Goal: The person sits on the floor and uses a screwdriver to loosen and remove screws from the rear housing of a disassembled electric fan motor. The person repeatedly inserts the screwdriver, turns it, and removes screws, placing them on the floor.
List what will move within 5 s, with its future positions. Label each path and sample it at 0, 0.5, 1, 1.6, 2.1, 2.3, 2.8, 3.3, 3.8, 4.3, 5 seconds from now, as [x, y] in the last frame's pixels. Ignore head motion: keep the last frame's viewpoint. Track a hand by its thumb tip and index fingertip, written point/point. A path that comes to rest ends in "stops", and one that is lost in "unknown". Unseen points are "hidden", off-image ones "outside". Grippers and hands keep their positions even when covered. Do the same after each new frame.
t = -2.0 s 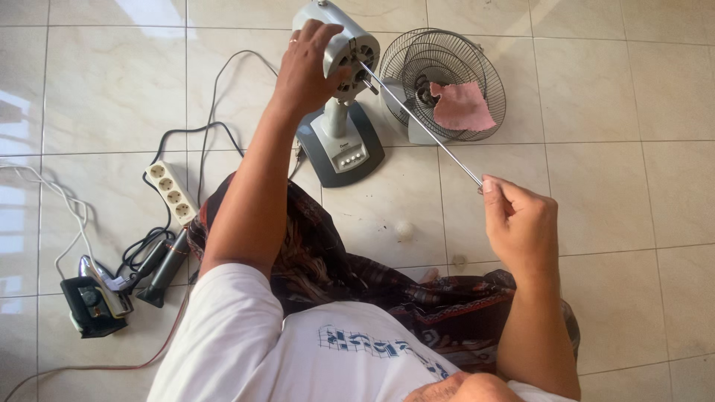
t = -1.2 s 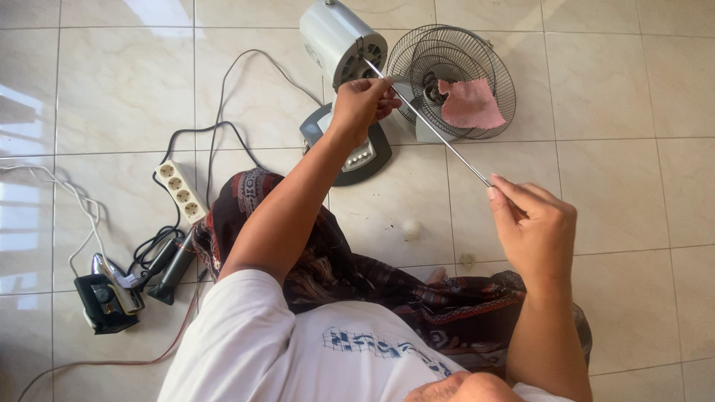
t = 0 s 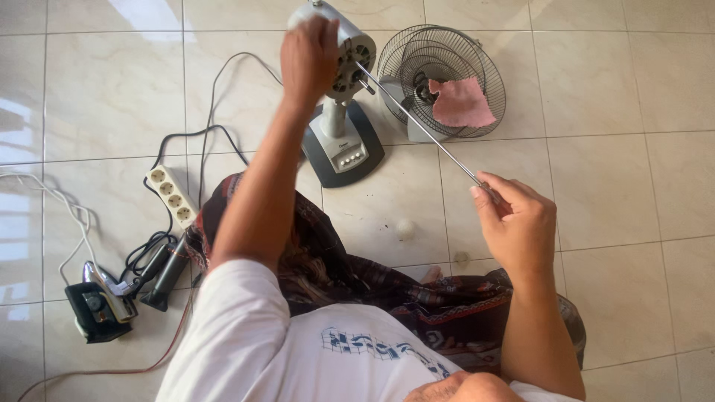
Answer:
long screwdriver with orange handle: [436, 142] [433, 138] [425, 134] [431, 131] [432, 129] [435, 132] [440, 134] [435, 133] [434, 132] [433, 135] [434, 125]
left hand: [335, 22]/[331, 36] [334, 26]/outside [338, 30]/[302, 2] [338, 29]/[301, 2] [337, 28]/[301, 1] [338, 27]/[300, 1] [319, 37]/[292, 31] [393, 87]/[396, 103] [393, 90]/[399, 100] [387, 82]/[396, 95] [386, 82]/[387, 104]
right hand: [475, 189]/[481, 172] [487, 192]/[486, 168] [467, 188]/[476, 169] [483, 190]/[486, 172] [484, 185]/[482, 167] [485, 180]/[482, 165] [483, 175]/[492, 162] [476, 185]/[487, 164] [482, 176]/[491, 164] [479, 180]/[482, 170] [486, 172]/[495, 154]

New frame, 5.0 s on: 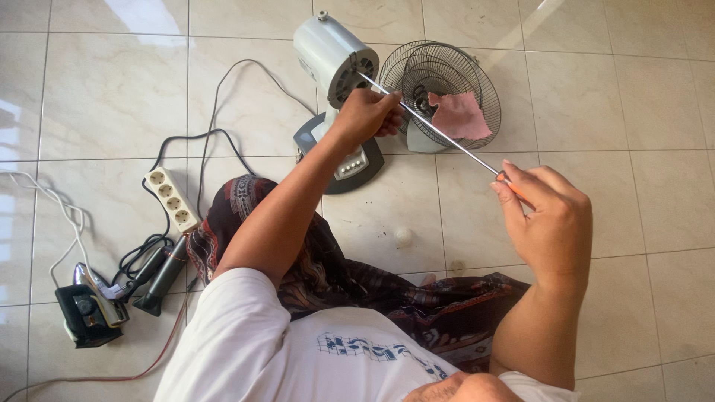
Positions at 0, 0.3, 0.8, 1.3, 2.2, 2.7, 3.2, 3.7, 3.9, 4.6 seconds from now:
left hand: [397, 94]/[397, 115] [353, 83]/[348, 41] [351, 76]/[366, 42] [354, 74]/[366, 44] [352, 72]/[365, 39] [353, 71]/[364, 38] [357, 72]/[367, 41] [356, 71]/[366, 41] [354, 71]/[365, 42] [394, 82]/[394, 101]
right hand: [496, 181]/[504, 164] [496, 172]/[506, 162] [511, 171]/[514, 159] [507, 177]/[509, 178] [494, 179]/[505, 163] [496, 179]/[503, 167] [502, 175]/[508, 166] [503, 177]/[501, 178] [495, 181]/[505, 170] [497, 180]/[500, 171]

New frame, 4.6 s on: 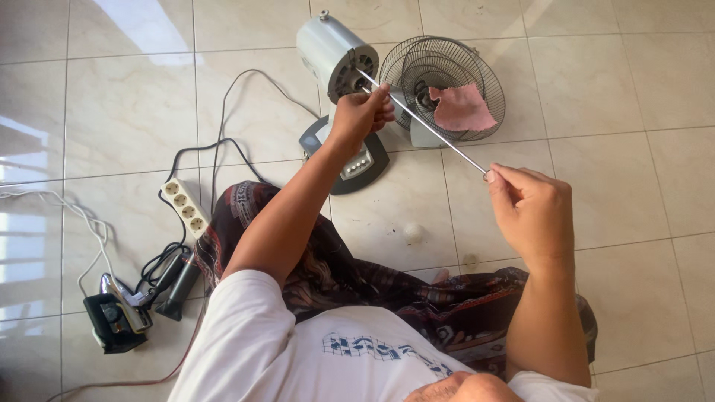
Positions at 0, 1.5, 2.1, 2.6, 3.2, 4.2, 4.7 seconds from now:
long screwdriver with orange handle: [441, 137] [430, 137] [432, 140] [433, 140] [435, 140] [429, 141] [427, 142]
left hand: [386, 85]/[388, 104] [392, 97]/[394, 109] [395, 95]/[396, 107] [396, 97]/[398, 108] [395, 98]/[396, 111] [399, 99]/[401, 112] [399, 100]/[402, 113]
right hand: [491, 173]/[493, 164] [471, 182]/[481, 155] [475, 183]/[474, 168] [473, 185]/[472, 170] [475, 182]/[480, 168] [466, 188]/[474, 174] [469, 188]/[475, 180]

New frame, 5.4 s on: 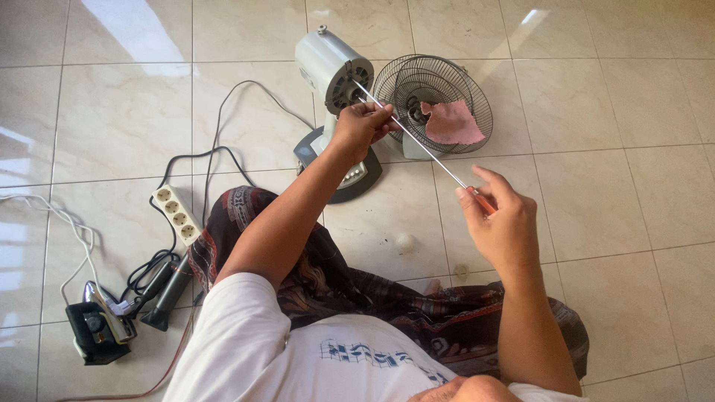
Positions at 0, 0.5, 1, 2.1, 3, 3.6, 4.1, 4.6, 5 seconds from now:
right hand: [462, 190]/[472, 172] [460, 192]/[476, 168] [467, 190]/[482, 168] [469, 192]/[467, 186] [464, 193]/[461, 204] [476, 183]/[472, 184] [475, 186]/[477, 179] [472, 188]/[476, 181] [477, 189]/[473, 185]

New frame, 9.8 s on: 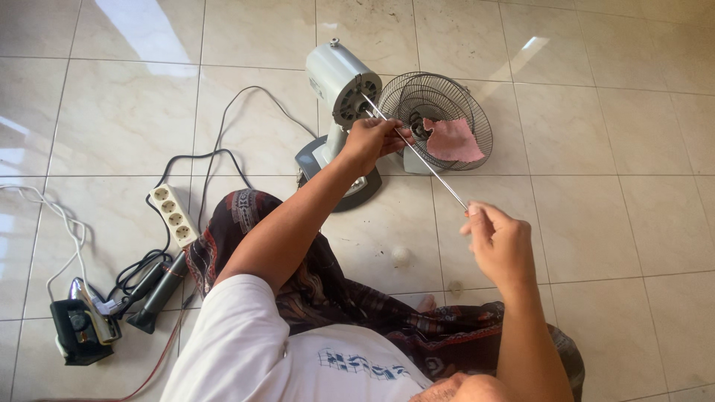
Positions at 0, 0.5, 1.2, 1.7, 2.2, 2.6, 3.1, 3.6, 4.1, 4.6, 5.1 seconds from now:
long screwdriver with orange handle: [428, 166] [431, 168] [431, 168] [430, 170] [431, 169] [431, 170] [434, 168] [435, 171] [433, 168] [384, 144] [340, 136]
left hand: [392, 119]/[399, 125] [392, 117]/[399, 126] [395, 120]/[401, 130] [396, 121]/[402, 134] [397, 122]/[398, 135] [397, 123]/[398, 135] [396, 123]/[396, 132] [395, 124]/[394, 133] [392, 121]/[395, 130] [389, 104]/[395, 112] [338, 78]/[347, 90]
right hand: [470, 210]/[465, 207] [477, 206]/[478, 193] [471, 213]/[475, 202] [472, 210]/[476, 205] [471, 215]/[479, 203] [469, 216]/[478, 205] [477, 212]/[483, 199] [475, 214]/[484, 201] [474, 212]/[479, 199] [480, 182]/[480, 178] [370, 92]/[372, 90]

